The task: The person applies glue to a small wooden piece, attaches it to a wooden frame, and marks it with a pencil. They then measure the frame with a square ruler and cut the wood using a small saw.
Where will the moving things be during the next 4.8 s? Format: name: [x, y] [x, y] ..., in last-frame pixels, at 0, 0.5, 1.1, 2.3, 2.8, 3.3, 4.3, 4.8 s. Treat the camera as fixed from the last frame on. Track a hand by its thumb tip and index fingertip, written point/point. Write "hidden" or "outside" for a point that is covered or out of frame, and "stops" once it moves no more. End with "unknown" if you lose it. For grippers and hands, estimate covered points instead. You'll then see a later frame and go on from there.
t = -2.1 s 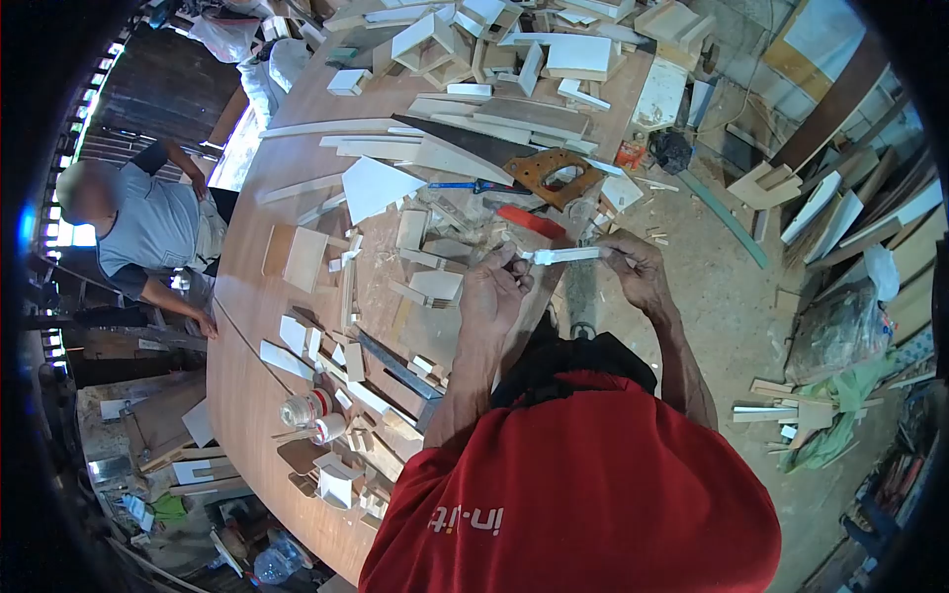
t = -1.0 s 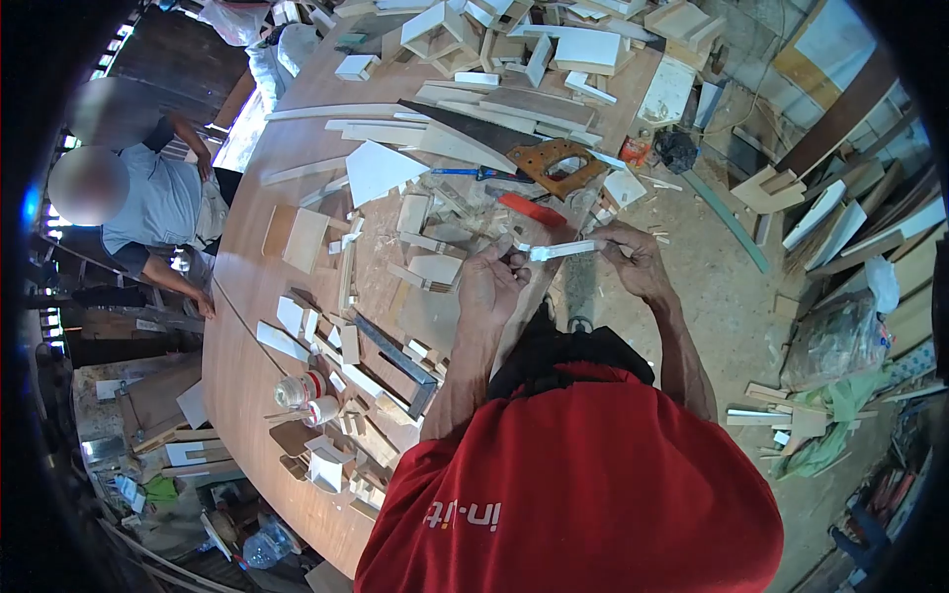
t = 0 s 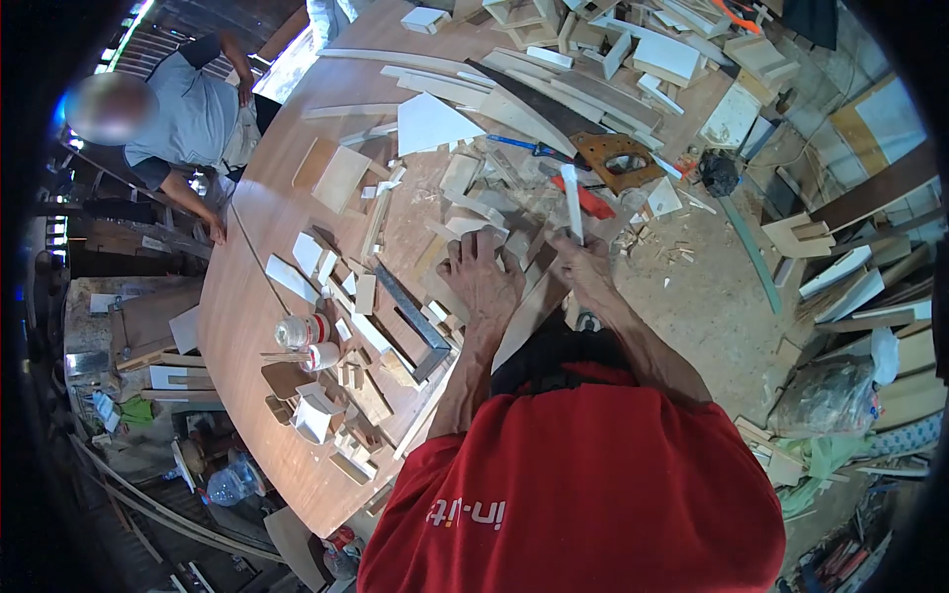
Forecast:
flat wooden glue applicator stick: [572, 203] [530, 205] [528, 199] [516, 200] stops
left hand: [503, 255]/[486, 226] [502, 251]/[461, 215] [491, 256]/[449, 215] [490, 247]/[453, 208] [490, 250]/[456, 209] [491, 258]/[449, 223] [485, 280]/[442, 251] [488, 257]/[463, 220]
right hand: [549, 233]/[558, 239] [504, 237]/[509, 242] [501, 232]/[506, 241] [494, 230]/[501, 240] [494, 232]/[500, 240] [491, 230]/[499, 239] [497, 230]/[510, 242] [494, 237]/[497, 241]

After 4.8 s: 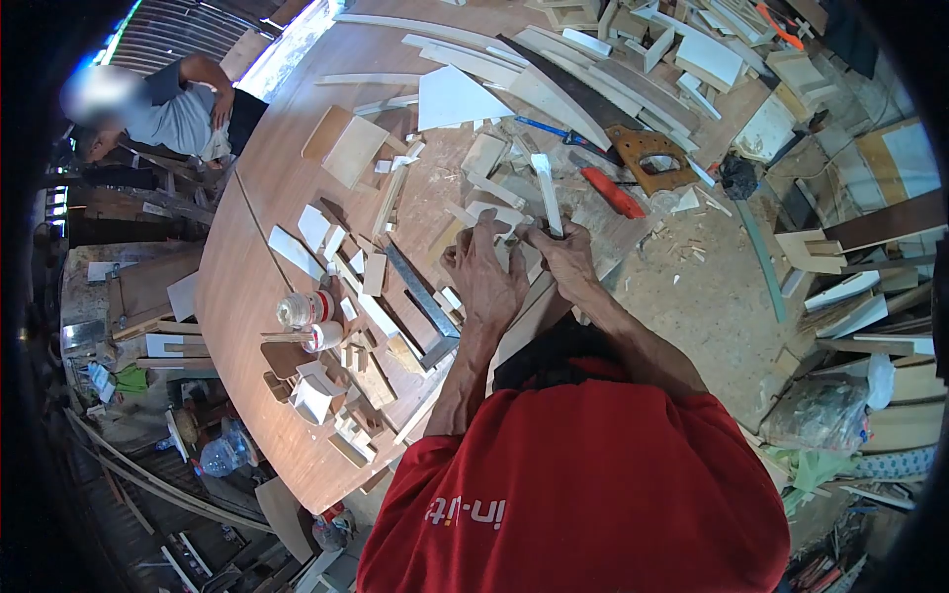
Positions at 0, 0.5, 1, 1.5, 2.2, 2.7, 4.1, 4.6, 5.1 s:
flat wooden glue applicator stick: [549, 194] [574, 185] [592, 185] [582, 187] [578, 189] [567, 197] [560, 142] [574, 132] [563, 209]
small wooden block: [503, 230] [438, 196] [451, 187] [459, 193] [462, 193] [460, 197] [459, 230] [464, 244] [466, 252]
left hand: [515, 252]/[493, 211] [439, 190]/[437, 183] [447, 185]/[446, 181] [454, 191]/[457, 188] [462, 189]/[464, 185] [459, 193]/[461, 191] [452, 226]/[435, 220] [461, 244]/[443, 242] [460, 250]/[456, 227]
right hand: [523, 230]/[525, 235] [546, 214]/[546, 217] [565, 207]/[564, 211] [558, 209]/[561, 219] [559, 209]/[551, 229] [549, 216]/[538, 236] [544, 161]/[533, 181] [557, 154]/[549, 172] [548, 223]/[532, 242]

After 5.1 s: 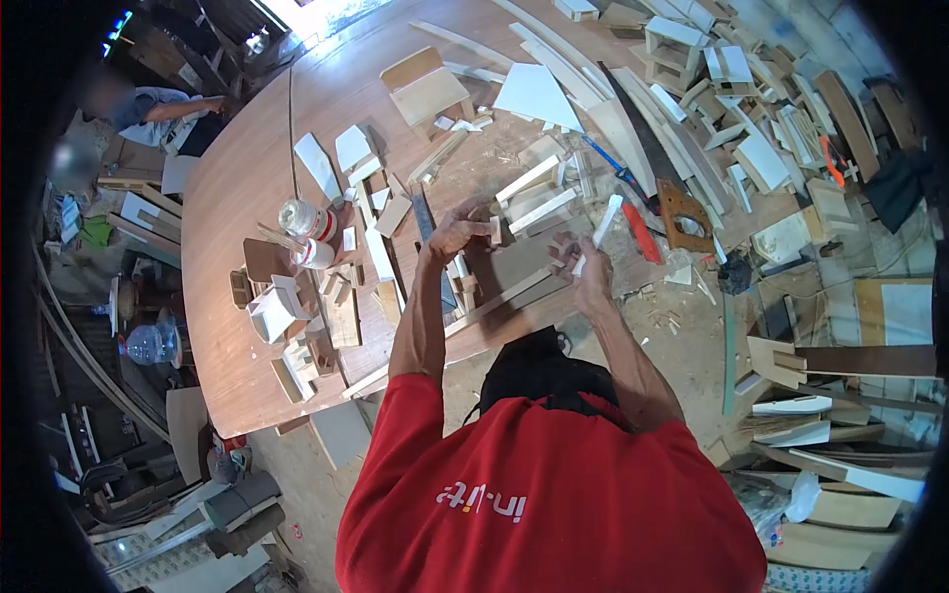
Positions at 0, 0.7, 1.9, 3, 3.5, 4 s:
flat wooden glue applicator stick: [602, 227] [605, 219] [614, 244] stops
small wooden block: [495, 230] [506, 248] [519, 230] stops
left hand: [493, 225]/[495, 204] [509, 252]/[507, 235] [510, 235]/[496, 228] [515, 230]/[493, 222] [516, 230]/[492, 222] [510, 234]/[505, 232]
right hand: [583, 233]/[563, 244] [589, 215]/[571, 221] [597, 242]/[576, 253] stops

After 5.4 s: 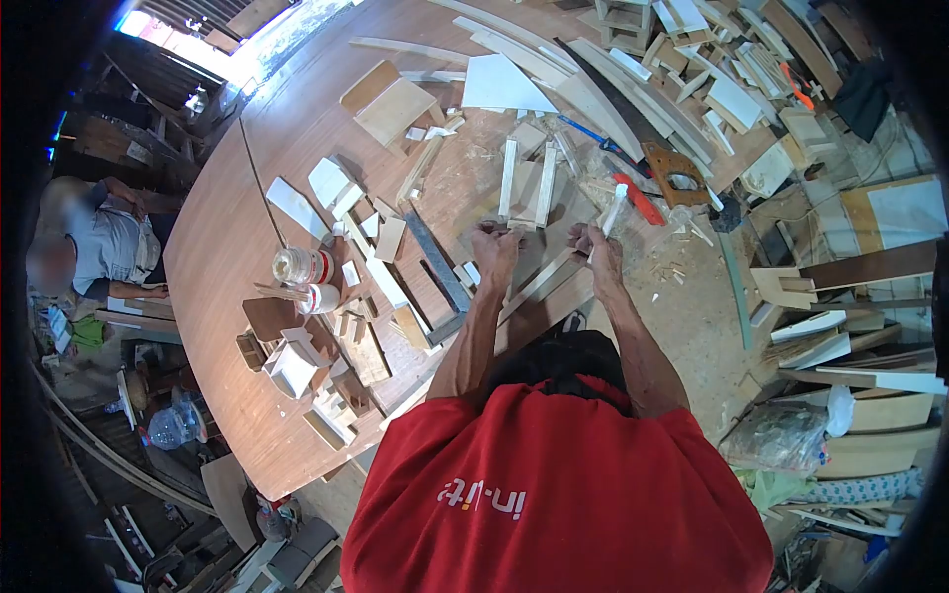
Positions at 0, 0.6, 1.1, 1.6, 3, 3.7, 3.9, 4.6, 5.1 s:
flat wooden glue applicator stick: [612, 215] [624, 213] [488, 261] [295, 274] [273, 289] [273, 289] [273, 289] hidden hidden
small wooden block: [520, 224] [486, 247] [455, 303] [393, 357] [378, 357] [418, 297] [462, 278] [607, 239] [635, 244]
left hand: [516, 229]/[498, 224] [484, 253]/[462, 245] [454, 303]/[426, 303] [403, 354]/[380, 348] [388, 357]/[369, 348] [432, 300]/[418, 287] [476, 284]/[461, 267] [559, 224]/[523, 185] [556, 163]/[504, 123]
right hand: [593, 221]/[577, 238] [601, 223]/[585, 236] [516, 277]/[521, 275] [321, 277]/[316, 264] [294, 267]/[270, 262] [522, 285]/[530, 292] [538, 274]/[539, 275] [611, 244]/[620, 222] [637, 249]/[646, 233]

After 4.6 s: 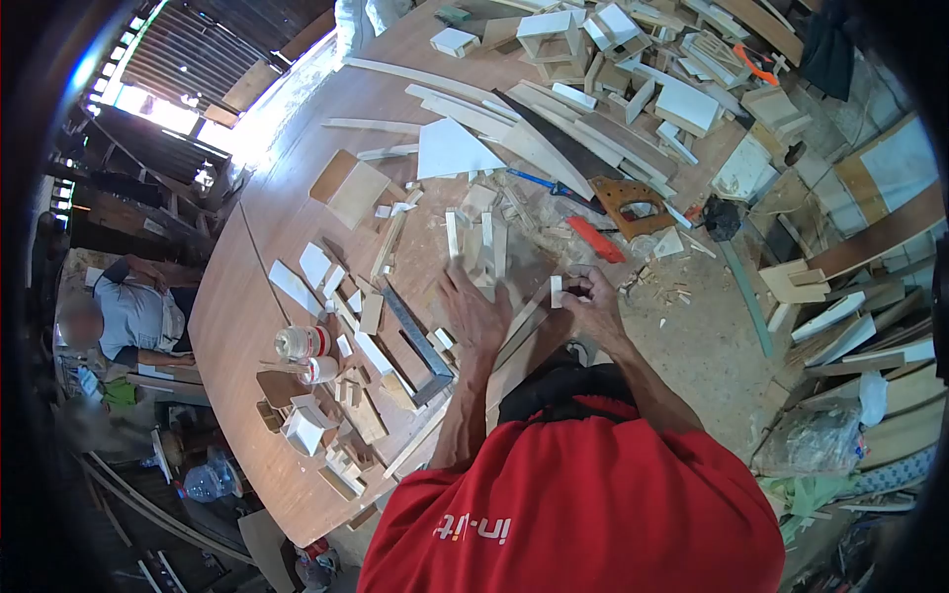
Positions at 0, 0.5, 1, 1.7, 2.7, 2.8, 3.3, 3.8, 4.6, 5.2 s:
small wooden block: [556, 291] [588, 290] [552, 268] [526, 267] [524, 265] [523, 266] [526, 270] [524, 266] stops
small wooden frame with two rails: [472, 242] [479, 243] [500, 258] [503, 268] stops
left hand: [501, 287]/[459, 257] [497, 224]/[442, 196] [505, 275]/[480, 205] [505, 297]/[486, 224] [502, 296]/[489, 224] [502, 299]/[489, 226] [503, 294]/[493, 227] [506, 294]/[491, 224] stops
right hand: [559, 295]/[569, 270] [590, 295]/[599, 275] [555, 274]/[564, 264] [527, 272]/[535, 268] [526, 272]/[534, 264] [527, 272]/[533, 266] [526, 268]/[536, 265] [526, 270]/[533, 265] [520, 263]/[532, 259] [519, 263]/[528, 257]

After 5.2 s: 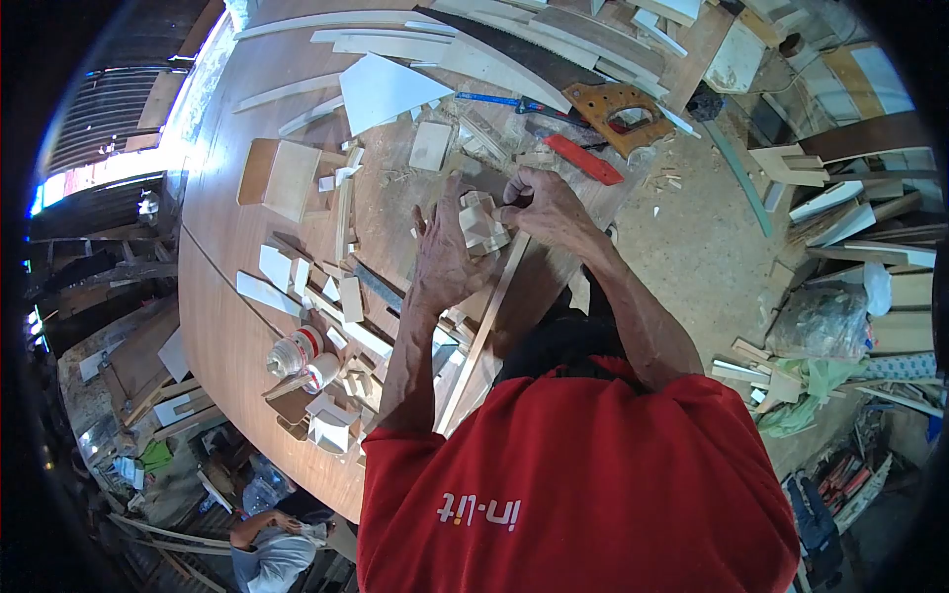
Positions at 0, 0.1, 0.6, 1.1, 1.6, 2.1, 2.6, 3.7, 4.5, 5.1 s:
small wooden block: [498, 215] [498, 215] [497, 216] [496, 214] [495, 218] [490, 218] [495, 218] [479, 239] stops
small wooden frame with two rails: [480, 222] [480, 222] [480, 223] [480, 223] [479, 223] [470, 223] [449, 223] [438, 225] stops
left hand: [503, 253]/[451, 177] [503, 253]/[453, 177] [496, 254]/[453, 176] [504, 254]/[454, 179] [486, 254]/[455, 169] [488, 265]/[456, 181] [483, 272]/[446, 257] [486, 280]/[473, 279] [471, 248]/[479, 244] [465, 257]/[472, 254]
right hand: [501, 215]/[509, 204] [501, 215]/[511, 204] [502, 216]/[512, 203] [499, 215]/[508, 200] [499, 217]/[505, 184] [489, 222]/[502, 185] [498, 220]/[506, 185] [481, 239]/[493, 206] [482, 240]/[490, 210] [501, 234]/[484, 209]

